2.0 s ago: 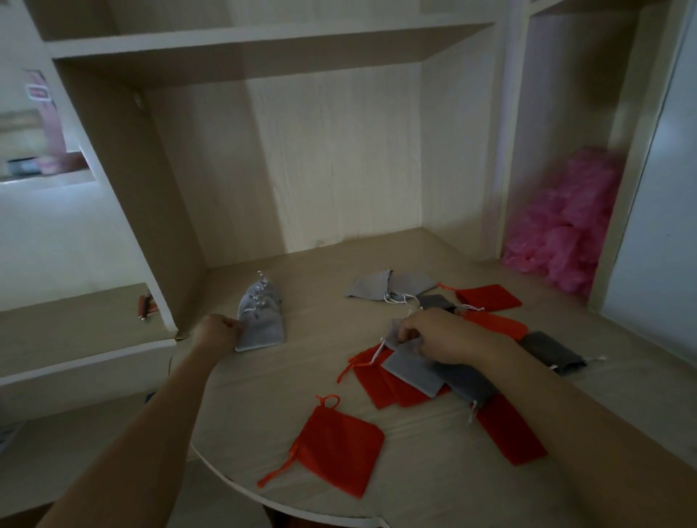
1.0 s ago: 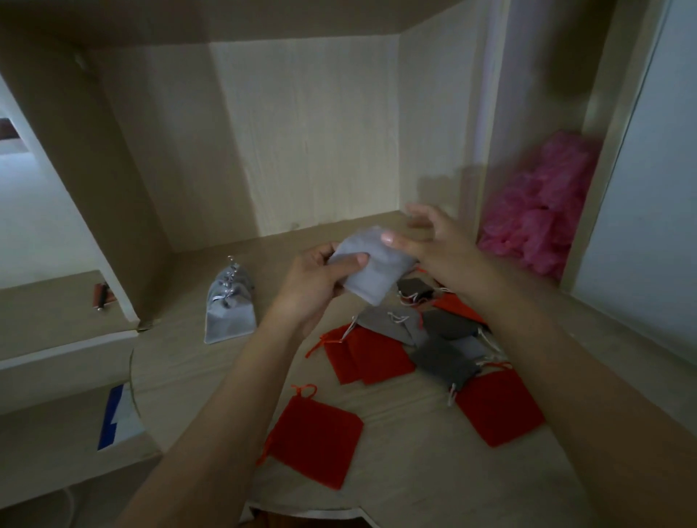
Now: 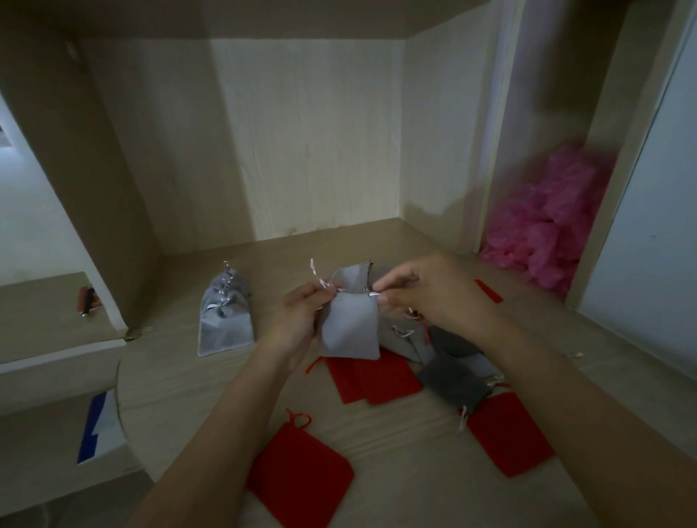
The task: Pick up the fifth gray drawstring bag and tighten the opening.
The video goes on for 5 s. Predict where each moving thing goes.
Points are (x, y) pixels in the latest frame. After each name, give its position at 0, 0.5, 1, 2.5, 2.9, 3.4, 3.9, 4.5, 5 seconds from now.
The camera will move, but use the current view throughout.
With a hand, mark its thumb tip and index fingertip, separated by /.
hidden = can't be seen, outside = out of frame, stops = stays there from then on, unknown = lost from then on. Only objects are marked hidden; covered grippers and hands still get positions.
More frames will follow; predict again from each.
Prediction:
light gray drawstring bag: (350, 324) (320, 324) (322, 299) (334, 335) (338, 318) (331, 329) (363, 286) (374, 320) (335, 298)
left hand: (333, 290)/(344, 292) (277, 290)/(282, 287) (257, 295)/(252, 294) (301, 274)/(314, 282) (317, 288)/(319, 275) (319, 290)/(318, 287) (304, 285)/(304, 299) (318, 314)/(308, 314) (299, 283)/(308, 287)
right hand: (374, 297)/(369, 293) (358, 279)/(358, 288) (374, 247)/(373, 259) (303, 300)/(310, 280) (332, 277)/(320, 284) (324, 286)/(319, 279) (403, 243)/(387, 247) (377, 269)/(388, 285) (347, 268)/(335, 278)

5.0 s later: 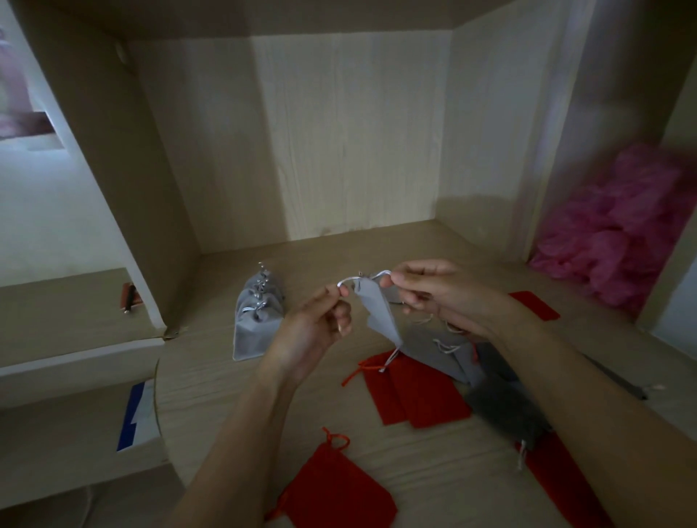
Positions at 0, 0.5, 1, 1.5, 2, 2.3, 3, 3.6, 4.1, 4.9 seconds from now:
light gray drawstring bag: (377, 310) (357, 312) (377, 328) (384, 336) (387, 341) (370, 331) (377, 330) (389, 349) (378, 337) (398, 354)
left hand: (339, 292)/(348, 297) (317, 276)/(323, 275) (330, 284)/(340, 291) (356, 300)/(370, 295) (354, 300)/(368, 296) (348, 293)/(362, 301) (353, 280)/(366, 290) (362, 292)/(377, 300) (361, 292)/(371, 287) (375, 308)/(378, 316)
right hand: (391, 279)/(378, 289) (383, 289)/(374, 297) (375, 281)/(370, 289) (364, 281)/(354, 286) (355, 284)/(350, 281) (352, 285)/(339, 279) (357, 290)/(369, 289) (370, 307)/(375, 300) (362, 313)/(366, 307) (365, 316)/(361, 313)

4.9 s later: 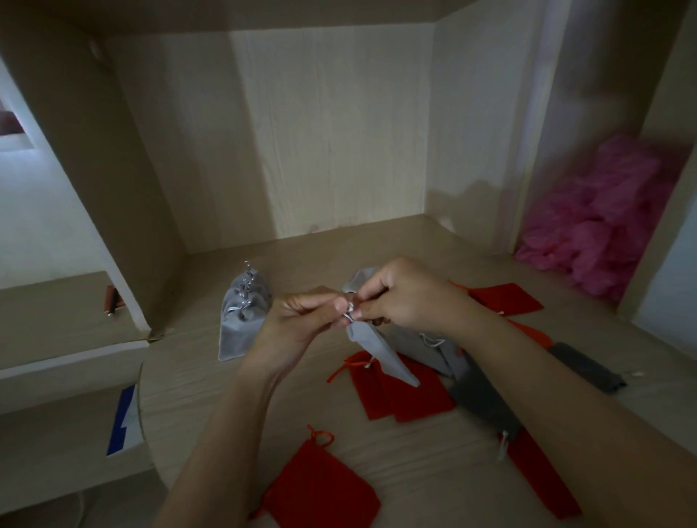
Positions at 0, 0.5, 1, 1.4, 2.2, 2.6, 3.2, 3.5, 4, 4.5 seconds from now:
light gray drawstring bag: (380, 349) (382, 347) (383, 347) (384, 352) (377, 349) (359, 327) (373, 340) (371, 331) (350, 326) (356, 327)
left hand: (355, 304)/(359, 311) (349, 289)/(356, 311) (354, 308)/(359, 297) (357, 317)/(363, 313) (356, 306)/(364, 294) (344, 311)/(351, 302) (344, 297)/(348, 297) (340, 289)/(342, 283) (342, 286)/(312, 276) (337, 282)/(331, 287)
right hand: (347, 313)/(343, 310) (343, 309)/(341, 308) (354, 306)/(352, 306) (374, 305)/(370, 312) (357, 307)/(355, 308) (347, 299)/(355, 308) (352, 284)/(360, 308) (352, 289)/(352, 300) (347, 287)/(342, 289) (349, 282)/(344, 284)

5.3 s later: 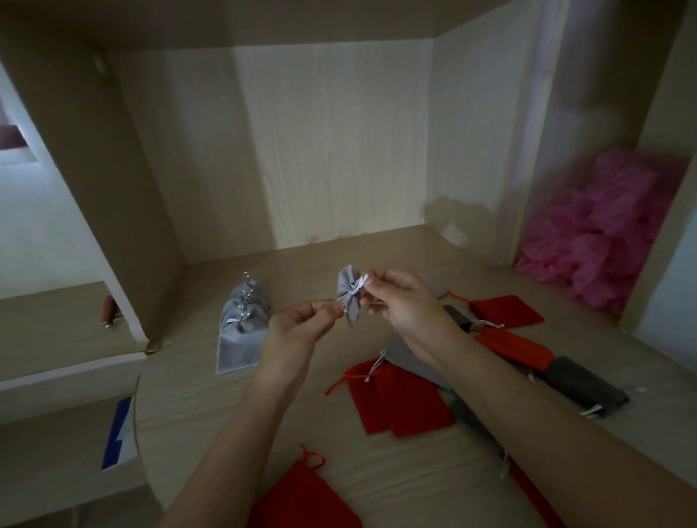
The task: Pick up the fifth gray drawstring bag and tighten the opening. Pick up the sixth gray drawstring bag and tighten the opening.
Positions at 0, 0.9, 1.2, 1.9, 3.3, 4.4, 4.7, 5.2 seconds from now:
light gray drawstring bag: (350, 292) (302, 350) (230, 362) (259, 363) (247, 374) stops
light gray drawstring bag: (412, 359) (412, 359) (412, 359) (428, 368) (389, 322) (373, 302) (364, 343) (347, 389)
left hand: (345, 305)/(348, 310) (290, 321)/(291, 333) (220, 336)/(219, 348) (244, 349)/(234, 352) (364, 293)/(346, 317) (291, 282)/(274, 299) (310, 294)/(312, 273) (366, 319)/(365, 326)
right hand: (364, 277)/(356, 285) (354, 306)/(348, 307) (432, 341)/(392, 333) (408, 341)/(408, 347) (395, 257)/(383, 262) (427, 242)/(407, 223) (385, 261)/(367, 263) (346, 310)/(336, 300)

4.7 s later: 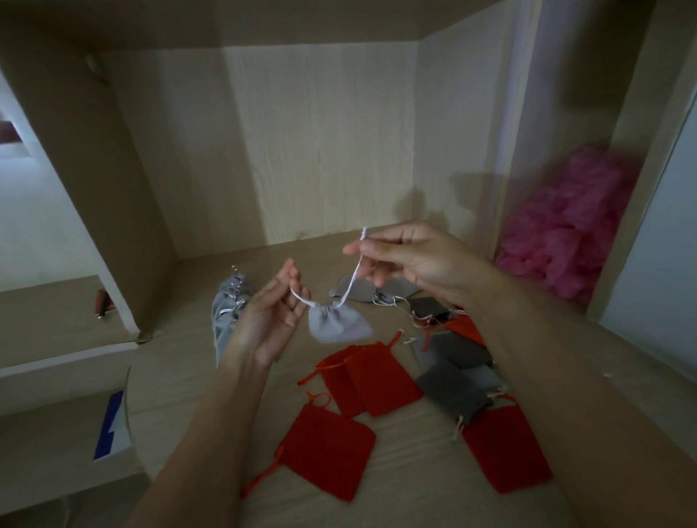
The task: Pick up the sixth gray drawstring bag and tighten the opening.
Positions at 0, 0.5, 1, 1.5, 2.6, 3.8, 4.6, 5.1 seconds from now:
light gray drawstring bag: (339, 323) (323, 366) (325, 365) (325, 349) (332, 335) (354, 324) (354, 306) (346, 301)
left hand: (292, 281)/(296, 263) (343, 303)/(345, 311) (349, 303)/(351, 304) (315, 279)/(329, 282) (338, 286)/(337, 278) (319, 294)/(322, 301) (320, 282)/(332, 288) (331, 298)/(342, 295)
right hand: (362, 250)/(346, 252) (328, 297)/(318, 288) (328, 289)/(330, 284) (320, 311)/(325, 280) (338, 274)/(335, 285) (375, 299)/(375, 303) (332, 286)/(329, 280) (332, 286)/(325, 283)

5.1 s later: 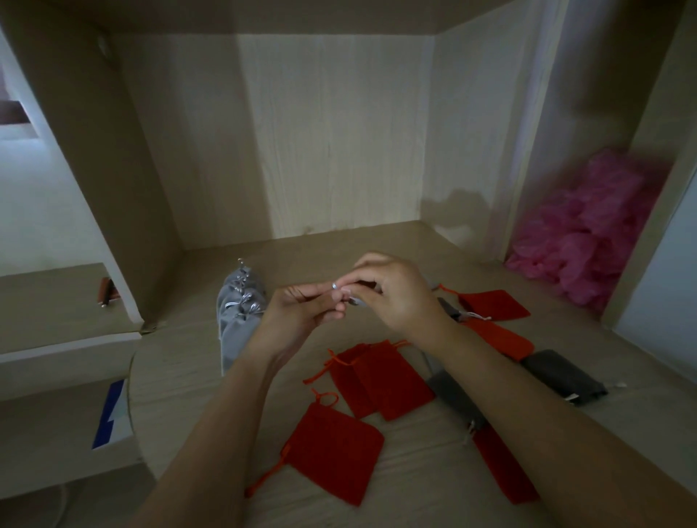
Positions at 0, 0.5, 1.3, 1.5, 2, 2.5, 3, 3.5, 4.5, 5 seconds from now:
light gray drawstring bag: (358, 299) (361, 296) (378, 308) (368, 304) (371, 320) (382, 333) (370, 321) (362, 319) (368, 284) (354, 276)
left hand: (342, 296)/(353, 293) (343, 284)/(351, 292) (351, 285)/(361, 296) (345, 282)/(355, 286) (345, 276)/(356, 289) (355, 302)/(360, 289) (343, 281)/(344, 280) (345, 280)/(321, 269) (347, 280)/(350, 288) (327, 275)/(335, 273)
right hand: (343, 283)/(336, 280) (347, 280)/(344, 275) (354, 295)/(359, 290) (349, 289)/(351, 286) (346, 289)/(348, 296) (358, 295)/(359, 299) (358, 268)/(378, 297) (349, 281)/(348, 288) (372, 255)/(362, 268) (353, 271)/(357, 266)

